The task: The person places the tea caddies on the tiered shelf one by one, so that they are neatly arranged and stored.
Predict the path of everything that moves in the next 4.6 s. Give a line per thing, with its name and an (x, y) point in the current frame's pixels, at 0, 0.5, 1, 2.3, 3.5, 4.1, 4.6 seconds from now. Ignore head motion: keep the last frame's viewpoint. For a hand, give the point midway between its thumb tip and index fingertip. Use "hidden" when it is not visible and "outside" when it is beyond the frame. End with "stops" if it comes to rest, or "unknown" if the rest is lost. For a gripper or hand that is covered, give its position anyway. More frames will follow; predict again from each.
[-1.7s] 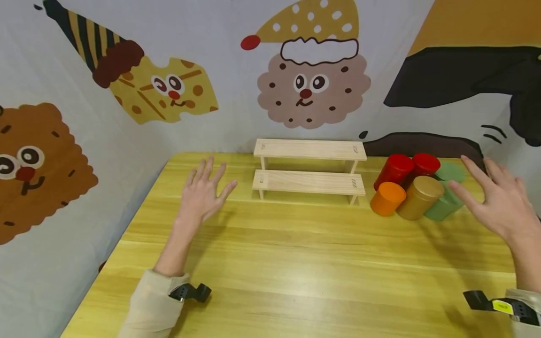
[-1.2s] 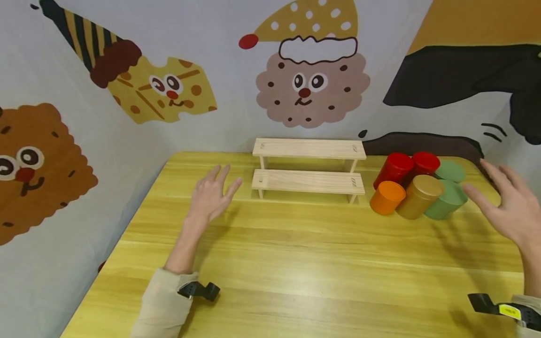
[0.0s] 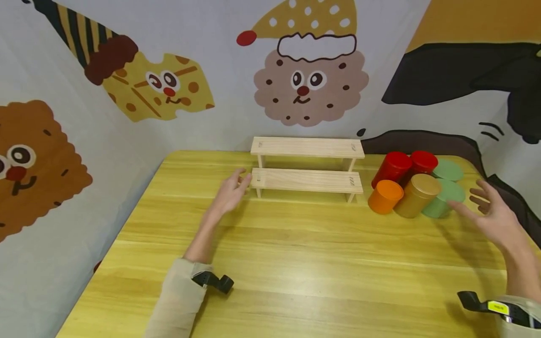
green tea caddy: (445, 198) (445, 198) (444, 197) (474, 181) (427, 158) (380, 158) (343, 158)
right hand: (472, 191) (457, 192) (452, 193) (487, 177) (439, 156) (387, 155) (349, 155)

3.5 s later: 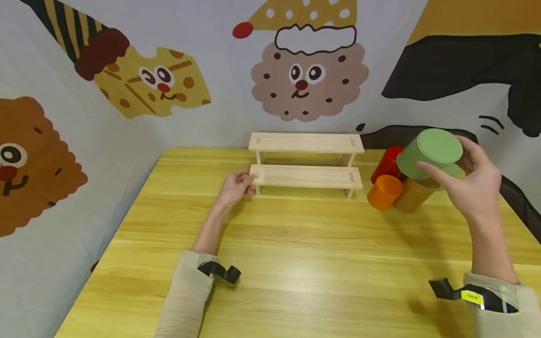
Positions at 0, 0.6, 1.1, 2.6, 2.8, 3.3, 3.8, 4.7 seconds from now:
green tea caddy: (429, 154) (381, 154) (344, 155) (278, 166) (275, 166) stops
right hand: (440, 151) (388, 151) (349, 152) (278, 162) (275, 162) (274, 159) (275, 160) (296, 157)

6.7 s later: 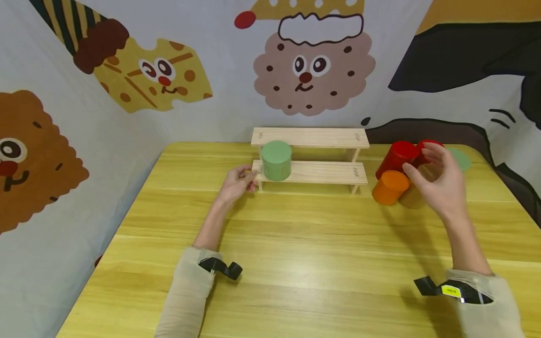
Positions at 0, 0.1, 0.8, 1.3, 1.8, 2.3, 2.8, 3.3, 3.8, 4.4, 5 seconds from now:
tall gold tea caddy: (417, 191) (417, 191) (417, 191) (425, 186) (428, 185) (439, 176) (446, 166) (430, 160) (407, 154) (372, 153) (344, 152)
right hand: (419, 155) (425, 156) (438, 164) (430, 171) (433, 176) (448, 166) (459, 155) (443, 147) (414, 143) (378, 142) (346, 140)

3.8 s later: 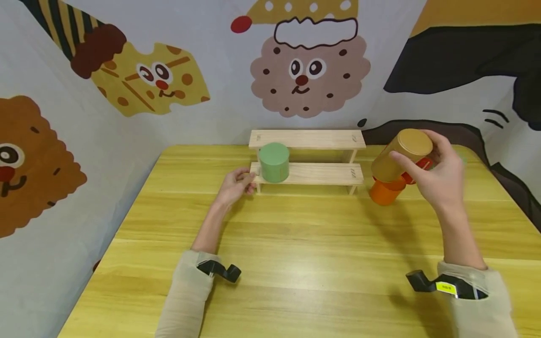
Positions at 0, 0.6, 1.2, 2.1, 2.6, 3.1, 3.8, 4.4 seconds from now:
tall gold tea caddy: (402, 155) (367, 154) (340, 153) (313, 159) (304, 159) stops
right hand: (409, 144) (373, 144) (342, 141) (310, 149) (302, 148) (305, 145) (329, 143) (353, 146)

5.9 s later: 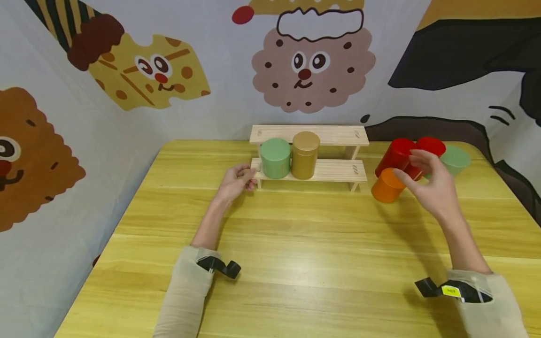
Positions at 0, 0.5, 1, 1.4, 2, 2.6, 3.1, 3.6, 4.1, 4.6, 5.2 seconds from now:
small orange tea caddy: (388, 185) (388, 185) (390, 184) (390, 185) (390, 185) (391, 180) (384, 171) (370, 164) (350, 162) (338, 161) (333, 161)
right hand: (409, 160) (404, 172) (397, 177) (396, 182) (393, 187) (395, 181) (388, 171) (373, 164) (352, 162) (339, 161) (334, 162)

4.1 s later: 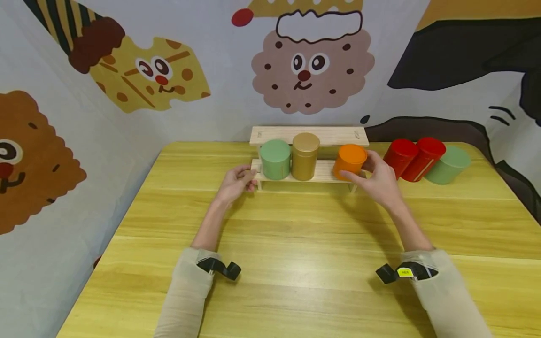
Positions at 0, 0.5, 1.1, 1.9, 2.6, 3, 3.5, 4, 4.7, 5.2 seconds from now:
small orange tea caddy: (349, 162) (338, 162) (332, 162) stops
right hand: (352, 163) (339, 162) (334, 163) (338, 159) (369, 156) (396, 151) (426, 151) (456, 152) (470, 157) (463, 159)

